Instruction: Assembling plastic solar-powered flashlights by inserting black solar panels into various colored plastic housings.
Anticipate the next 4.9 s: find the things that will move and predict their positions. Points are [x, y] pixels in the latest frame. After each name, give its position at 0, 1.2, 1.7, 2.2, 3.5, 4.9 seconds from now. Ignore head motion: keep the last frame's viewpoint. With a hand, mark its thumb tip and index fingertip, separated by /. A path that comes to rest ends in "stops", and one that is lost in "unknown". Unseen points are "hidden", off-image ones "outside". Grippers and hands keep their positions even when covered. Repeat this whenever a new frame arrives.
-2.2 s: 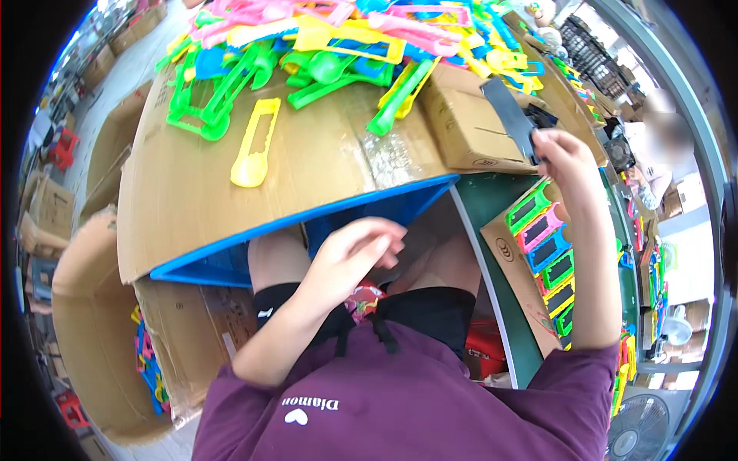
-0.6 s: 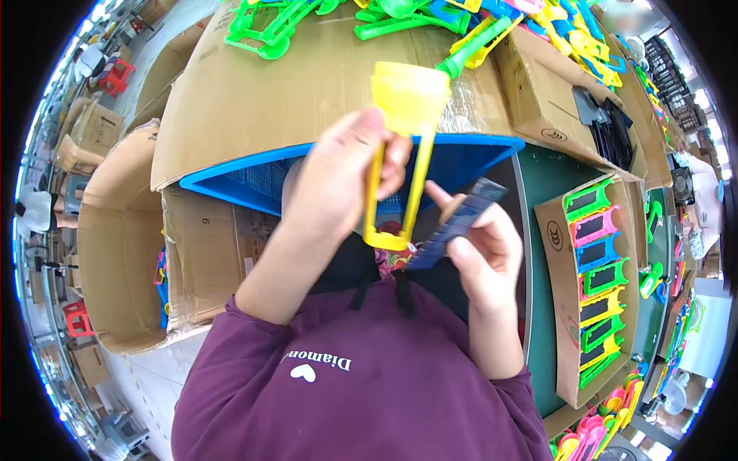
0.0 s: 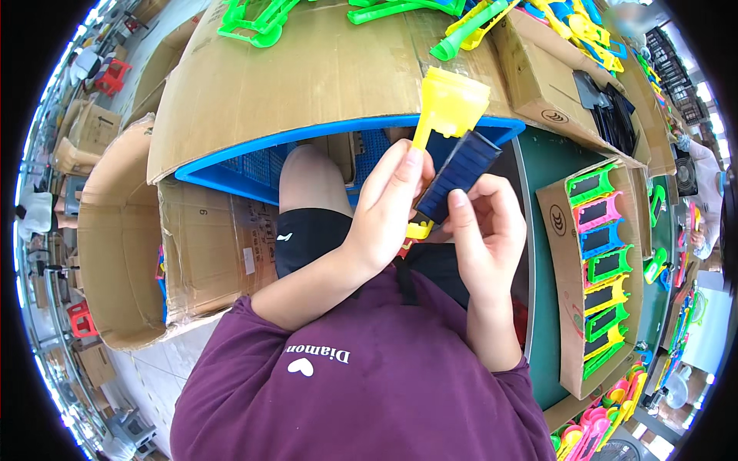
yellow flashlight housing: [438, 144] [456, 191] [446, 194] [439, 195] [468, 199] [455, 202]
black solar panel: [458, 176] [446, 235] [447, 241] [436, 239] [451, 228] [446, 232]
left hand: [411, 151]/[427, 180] [446, 226]/[458, 185] [443, 237]/[461, 203] [442, 239]/[457, 203] [456, 205]/[469, 185] [456, 192]/[468, 178]
right hand: [455, 196]/[462, 196] [470, 207]/[485, 189] [461, 201]/[475, 188] [493, 185]/[476, 183] [483, 232]/[498, 207] [486, 212]/[478, 185]

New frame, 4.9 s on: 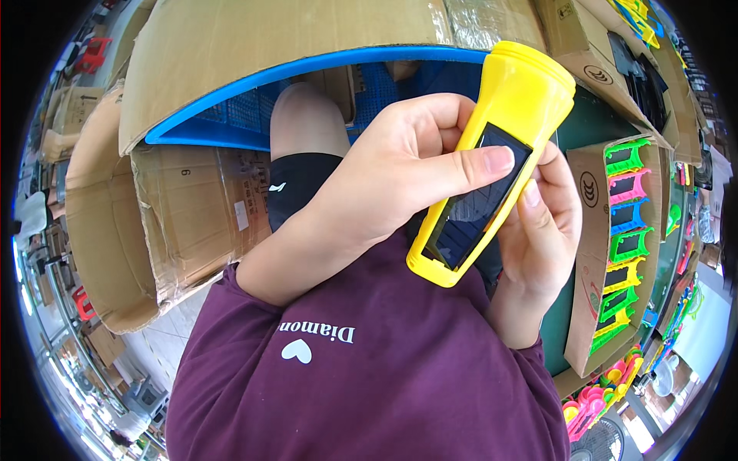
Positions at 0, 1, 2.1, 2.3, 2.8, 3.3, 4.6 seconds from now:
yellow flashlight housing: [492, 164] [485, 104] [495, 99] [664, 240] [629, 193] stops
black solar panel: [476, 198] hidden [498, 131] [659, 245] [629, 193] stops
green flashlight housing: hidden hidden outside outside outside outside [444, 279]
left hand: [502, 154]/[511, 134] [501, 100]/[493, 83] [492, 125]/[499, 99] [481, 135]/[496, 130] [424, 113]/[435, 115] [381, 83]/[392, 88] [485, 258]/[483, 261]
right hand: [533, 183]/[522, 145] [428, 173]/[467, 109] [526, 174]/[525, 169] [651, 258]/[644, 248] [640, 184]/[649, 192] [625, 67]/[637, 71] [594, 169]/[573, 124]

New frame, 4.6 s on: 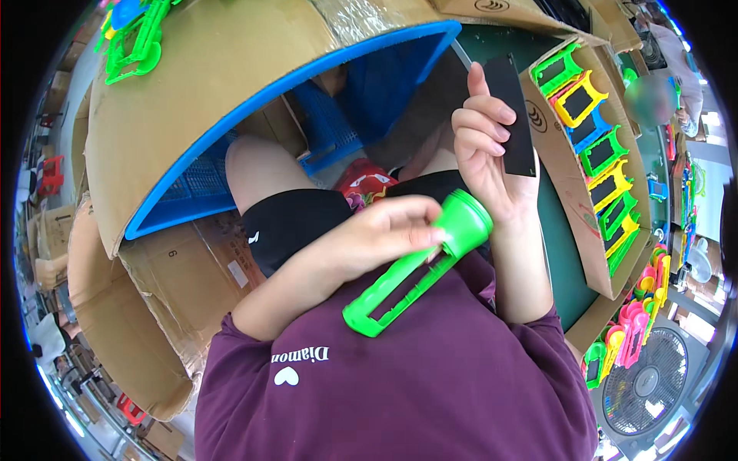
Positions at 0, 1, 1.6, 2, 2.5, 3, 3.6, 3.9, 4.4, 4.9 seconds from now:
green flashlight housing: [417, 265] [370, 131] [397, 174] [405, 172] [411, 179] [403, 171] [407, 121] [417, 131] [402, 112] [509, 115]
black solar panel: [510, 115] [392, 155] [403, 205] [401, 205] [408, 212] [402, 202] [403, 139] [411, 148] [410, 124] [498, 128]
left hand: [443, 231]/[448, 234] [384, 127]/[362, 96] [388, 175]/[396, 139] [399, 178]/[401, 151] [398, 185]/[408, 154] [403, 177]/[401, 152] [414, 184]/[410, 164] [413, 190]/[409, 173] [428, 197]/[404, 167] [462, 195]/[472, 179]
right hand: [517, 99]/[475, 68] [396, 165]/[411, 150] [434, 170]/[425, 157] [425, 191]/[437, 173] [429, 196]/[440, 179] [418, 180]/[422, 162] [425, 166]/[423, 163] [429, 181]/[427, 173] [429, 147]/[419, 131] [476, 154]/[479, 142]

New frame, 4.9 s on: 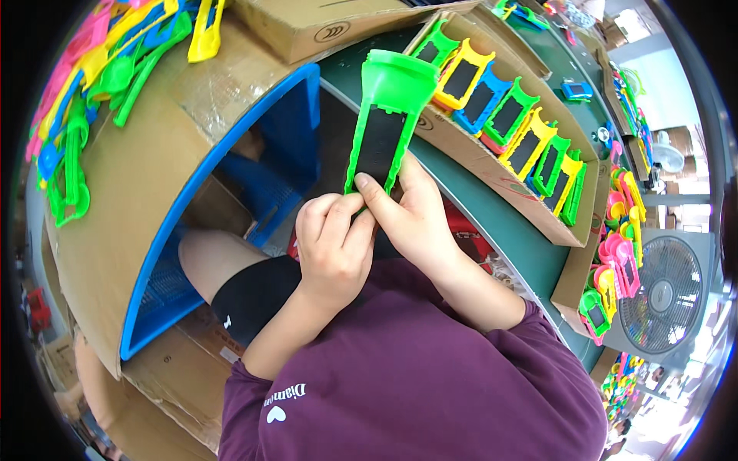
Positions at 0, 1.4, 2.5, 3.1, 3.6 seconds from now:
green flashlight housing: [385, 127] hidden [489, 92] stops
black solar panel: [379, 144] hidden [489, 92] stops
black solar panel: hidden outside [283, 168] [310, 155] [368, 160]
left hand: [373, 223]/[372, 206] [232, 251]/[233, 245] [252, 229]/[278, 209] [310, 196]/[277, 181] [204, 45]/[189, 40]
right hand: [366, 181]/[367, 167] outside [291, 181]/[288, 180] [322, 166]/[322, 169] [383, 149]/[373, 126]

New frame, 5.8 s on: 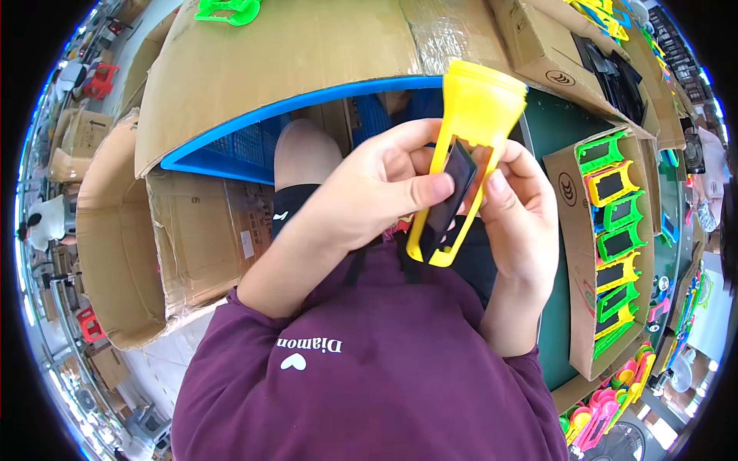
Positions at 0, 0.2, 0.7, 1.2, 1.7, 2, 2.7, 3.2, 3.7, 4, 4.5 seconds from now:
yellow flashlight housing: [465, 159] [477, 156] [486, 148] [453, 124] [472, 112] [580, 217] [616, 323] stops
black solar panel: [447, 201] [453, 192] [467, 180] [448, 138] [475, 129] [571, 228] [615, 323] stops
black solar panel: hidden hidden hidden hidden hidden hidden hidden [589, 55] [540, 21] [480, 135] [465, 195]
left hand: [451, 171]/[468, 138] [464, 167]/[475, 135] [484, 158]/[481, 140] [462, 188]/[455, 147] [475, 174]/[462, 145] [482, 293]/[518, 248] [453, 198]/[465, 194] [360, 217]/[372, 212] [404, 88]/[420, 76] [482, 144]/[481, 126] [445, 248]/[457, 202]
right hand: [487, 172]/[480, 152] [485, 189]/[495, 169] [487, 175]/[499, 156] [470, 176]/[468, 157] [481, 166]/[473, 150] [576, 233]/[558, 232] [653, 272]/[666, 273] [577, 62]/[587, 67] [563, 55]/[545, 58] [470, 155]/[494, 127] [474, 190]/[481, 180]

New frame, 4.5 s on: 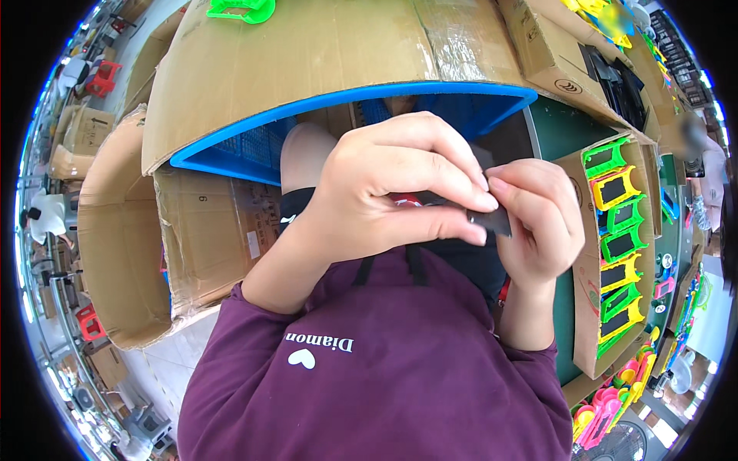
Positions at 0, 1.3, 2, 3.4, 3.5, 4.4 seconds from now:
black solar panel: [484, 196] [458, 200] [456, 136] [468, 166] [461, 161] [457, 142]
green flashlight housing: hidden outside [407, 110] [113, 79] [86, 94] hidden
left hand: [467, 246]/[479, 202] outside [389, 103]/[388, 124] [119, 85]/[123, 74] [95, 94]/[94, 83] [235, 28]/[240, 16]
right hand: [490, 191]/[498, 182] [484, 191]/[494, 180] [463, 136]/[466, 147] [476, 162]/[477, 171] [469, 158]/[470, 166] [464, 138]/[465, 144]

